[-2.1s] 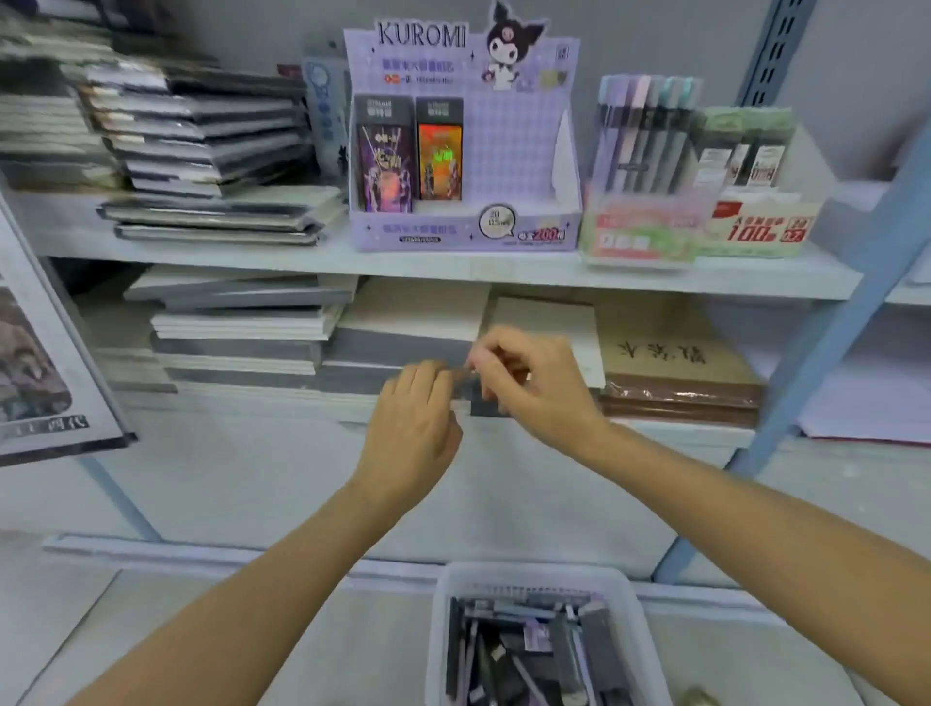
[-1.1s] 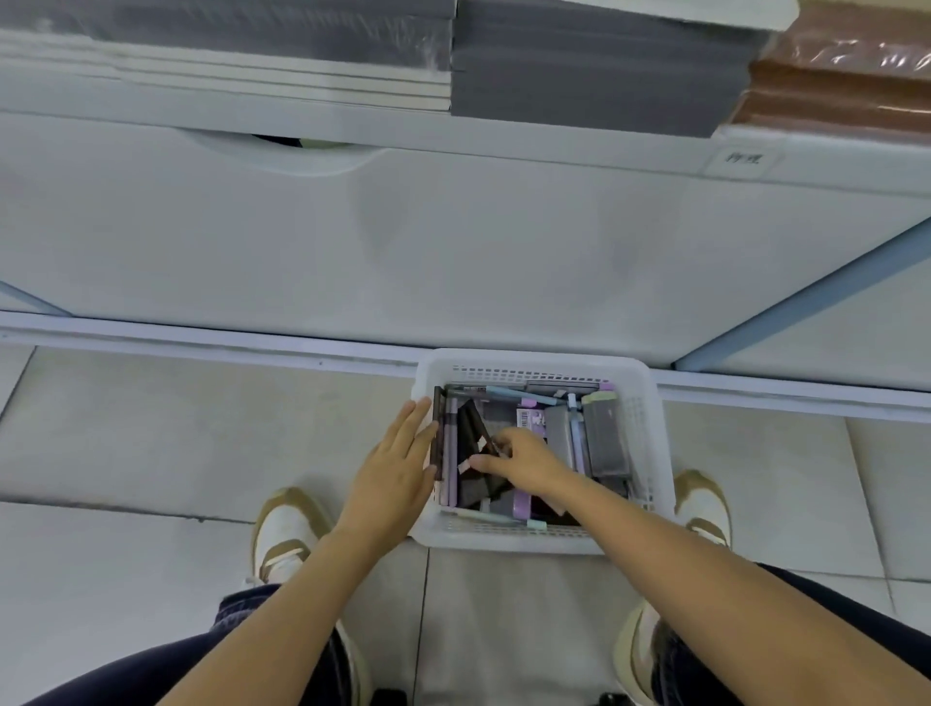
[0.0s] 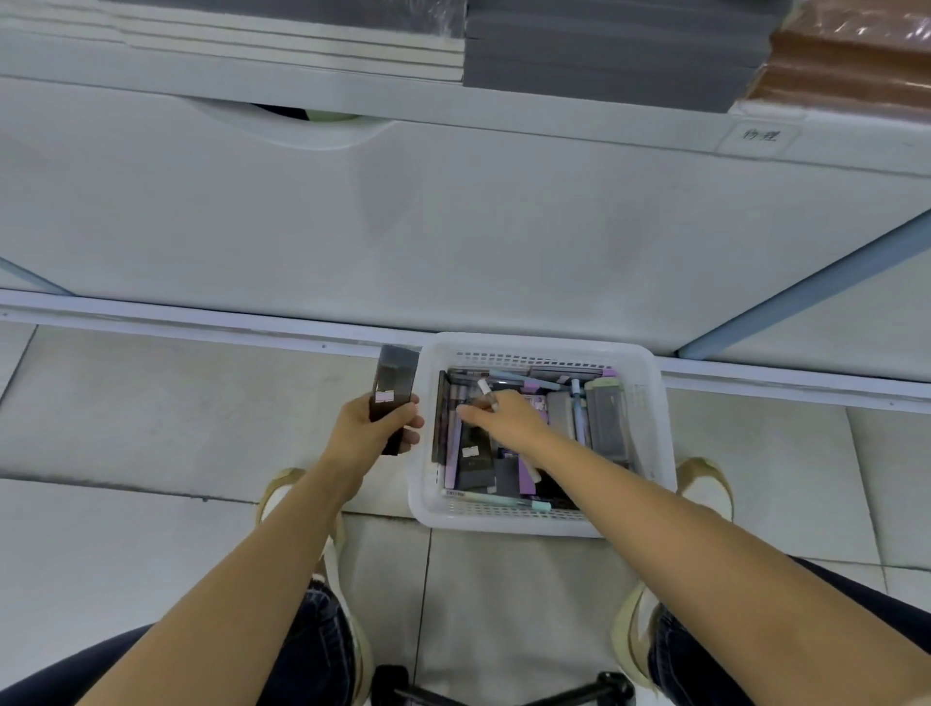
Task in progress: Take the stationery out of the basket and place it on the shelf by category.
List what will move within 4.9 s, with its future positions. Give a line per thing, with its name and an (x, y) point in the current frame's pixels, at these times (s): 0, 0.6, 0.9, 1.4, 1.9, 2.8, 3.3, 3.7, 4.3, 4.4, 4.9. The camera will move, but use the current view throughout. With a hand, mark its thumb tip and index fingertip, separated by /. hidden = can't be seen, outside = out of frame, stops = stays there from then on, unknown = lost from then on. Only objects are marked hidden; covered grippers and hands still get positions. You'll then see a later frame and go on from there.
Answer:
black lead case with purple artwork: (393, 397) (398, 386) (441, 324) hidden hidden hidden hidden hidden hidden hidden hidden
purple pen: (454, 441) (459, 429) (479, 366) hidden hidden hidden hidden hidden hidden hidden hidden
grey pen with white cap: (509, 428) (508, 408) (549, 340) hidden hidden hidden hidden hidden hidden hidden hidden
pale pink pen: hidden (451, 428) (468, 356) hidden hidden hidden hidden hidden hidden hidden hidden
left hand: (413, 406)/(416, 403) (417, 391)/(420, 392) (486, 364)/(485, 342) unknown
right hand: (458, 406)/(469, 421) (446, 404)/(450, 404) (467, 328)/(477, 336) unknown

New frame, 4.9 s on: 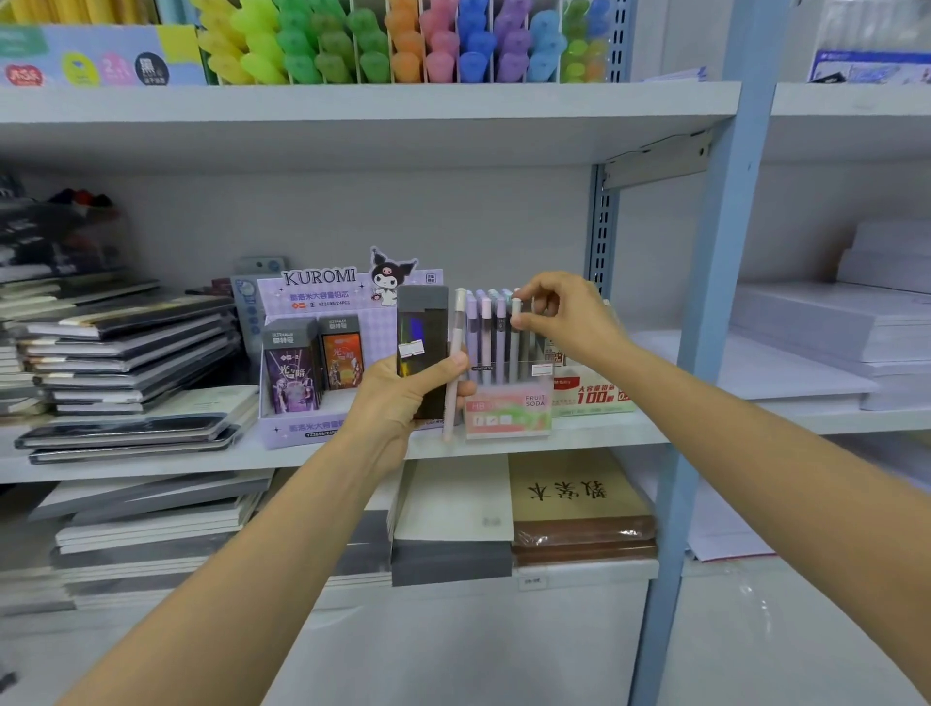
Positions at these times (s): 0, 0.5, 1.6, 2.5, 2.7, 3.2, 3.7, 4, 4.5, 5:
black lead case with purple artwork: (422, 349) (448, 342) (450, 351) (459, 348) (493, 352) (530, 364) (383, 319) (352, 347) (344, 355) (325, 370)
pale pink pen: (454, 364) (484, 356) (541, 319) (526, 338) stops
left hand: (462, 358)/(456, 353) (496, 356)/(487, 352) (468, 355)/(464, 342) (479, 356)/(475, 346) (515, 359)/(510, 346) (512, 339)/(542, 376) (340, 463)/(342, 407) (337, 473)/(342, 410) (341, 469)/(346, 405) (332, 547)/(345, 491)
right hand: (513, 317)/(515, 301) (498, 309)/(493, 303) (560, 282)/(548, 275) (532, 285)/(524, 269) (526, 305)/(495, 272) (529, 303)/(531, 311) (411, 299)/(399, 285) (359, 320)/(349, 316) (345, 329)/(336, 312) (351, 387)/(336, 376)

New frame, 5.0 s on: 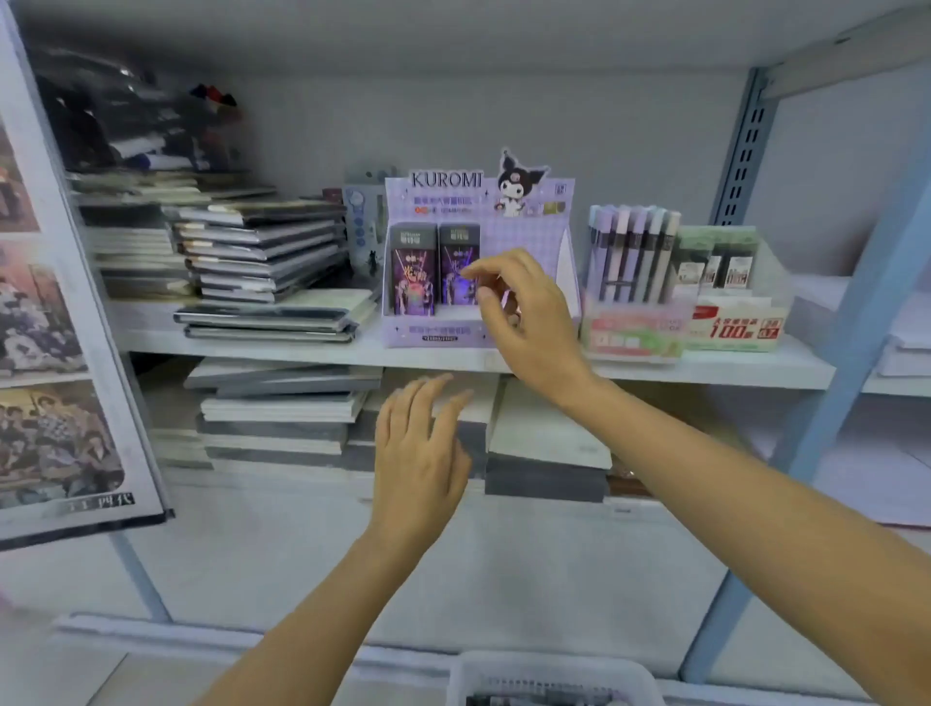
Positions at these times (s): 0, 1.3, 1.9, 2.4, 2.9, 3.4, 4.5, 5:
clear lead case with green cap: hidden outside outside outside outside outside outside (503, 652)
mint green pen: hidden outside outside (541, 695) outside outside outside (520, 631)
light blue pen: hidden outside outside outside outside outside outside (526, 633)
clear lead case with green cap: hidden hidden hidden hidden hidden outside outside (556, 615)
left hand: (445, 444)/(461, 393) outside outside outside outside outside outside (536, 639)/(535, 648)
right hand: (483, 286)/(467, 274) outside outside outside/(543, 698) outside outside outside (550, 621)/(554, 594)

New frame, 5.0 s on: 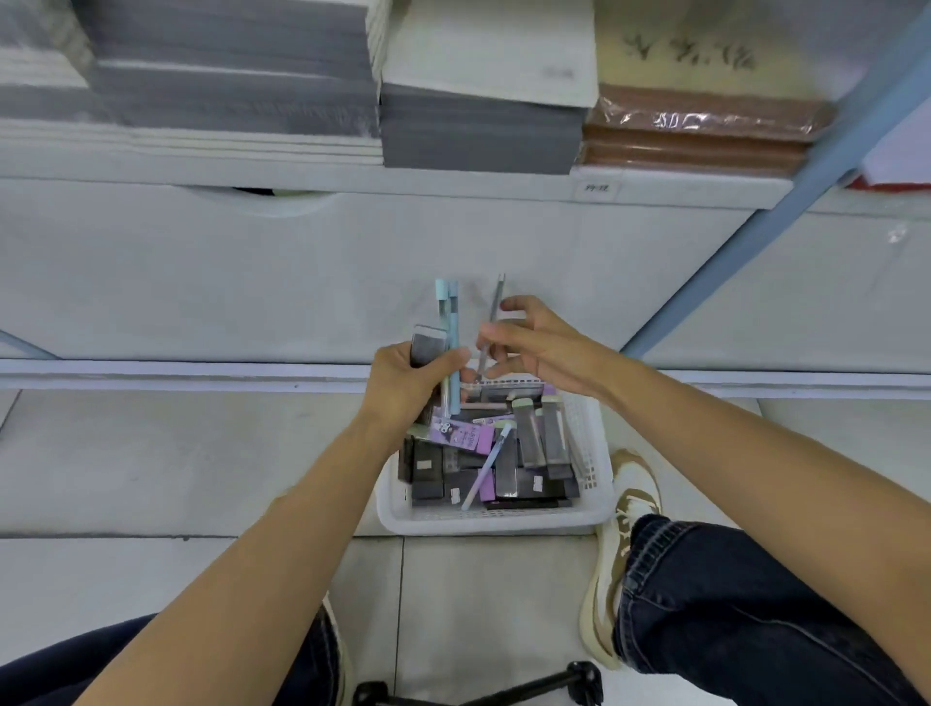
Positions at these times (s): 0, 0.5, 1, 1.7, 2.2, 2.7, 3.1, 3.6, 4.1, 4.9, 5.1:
clear lead case with green cap: (426, 367) (476, 176) hidden outside outside hidden hidden hidden hidden hidden hidden
mint green pen: (444, 346) (536, 105) hidden hidden hidden hidden hidden hidden hidden hidden hidden
light blue pen: (454, 346) (552, 113) hidden hidden hidden hidden hidden hidden hidden hidden hidden
clear lead case with green cap: (492, 326) (631, 53) hidden hidden outside outside outside hidden hidden hidden hidden
left hand: (466, 352)/(463, 361) (573, 125)/(553, 136) unknown
right hand: (484, 332)/(492, 305) outside/(597, 33) unknown

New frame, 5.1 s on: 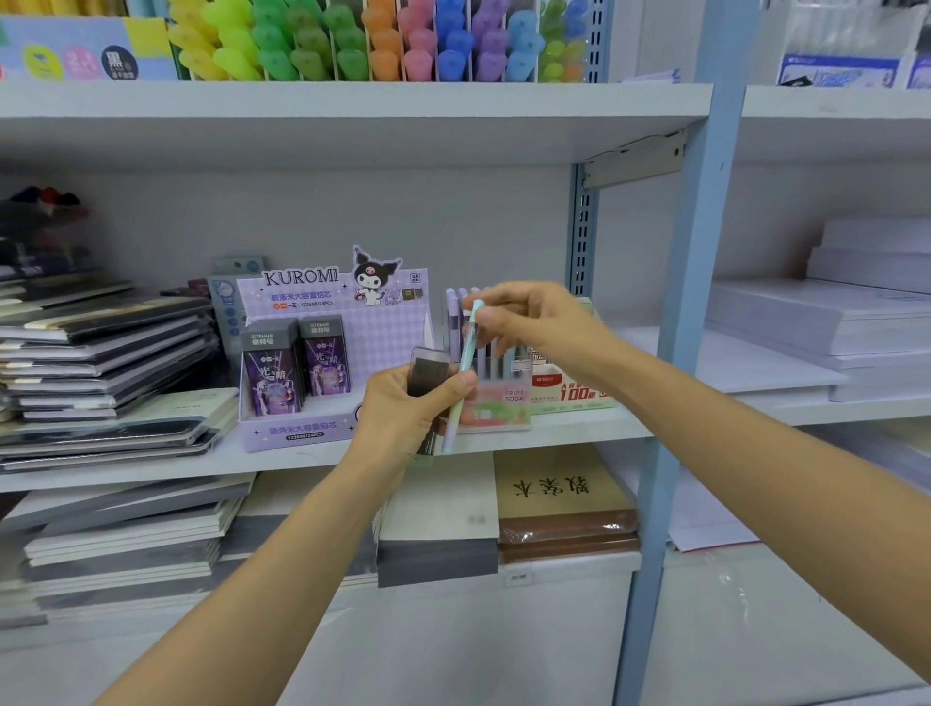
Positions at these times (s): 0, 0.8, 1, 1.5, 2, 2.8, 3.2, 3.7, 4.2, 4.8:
clear lead case with green cap: (428, 396) (425, 398) (428, 400) (437, 401) (472, 364) (572, 323) (590, 303) (589, 328) (586, 342) hidden
mint green pen: (463, 374) (508, 331) (502, 332) (511, 330) (511, 330) (511, 330) (511, 330) (511, 330) (511, 330) hidden
left hand: (473, 374)/(468, 378) (434, 372)/(437, 364) (438, 377)/(441, 368) (452, 378)/(437, 360) (457, 360)/(453, 355) (530, 388)/(520, 346) (530, 420)/(531, 343) (524, 421)/(531, 345) (485, 475)/(496, 448) outside
right hand: (480, 313)/(464, 305) (513, 294)/(505, 293) (501, 301)/(498, 282) (496, 299)/(494, 281) (511, 346)/(495, 326) (579, 300)/(574, 283) (601, 283)/(605, 272) (571, 322)/(566, 300) (547, 382)/(536, 386) outside

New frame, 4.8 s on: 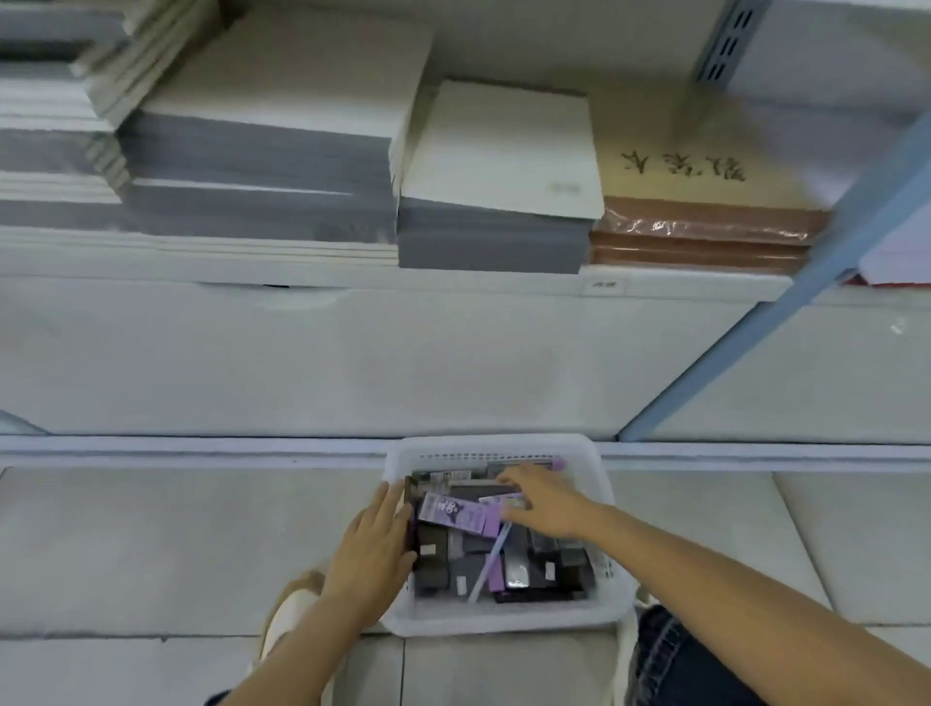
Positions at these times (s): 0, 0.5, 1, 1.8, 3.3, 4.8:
clear lead case with green cap: hidden hidden (518, 527) (467, 534) (420, 423) hidden
purple Kuromi lead case: (460, 514) (460, 514) (460, 514) (464, 521) (397, 415) hidden
black lead case with orange artwork: hidden hidden (537, 574) (537, 574) (461, 451) hidden
left hand: (420, 536)/(415, 483) (423, 541)/(411, 488) (424, 535)/(418, 498) (476, 532)/(470, 518) (438, 435)/(443, 438) unknown
right hand: (499, 508)/(496, 477) (500, 548)/(497, 482) (502, 531)/(507, 502) (475, 489)/(481, 501) (498, 442)/(476, 412) unknown

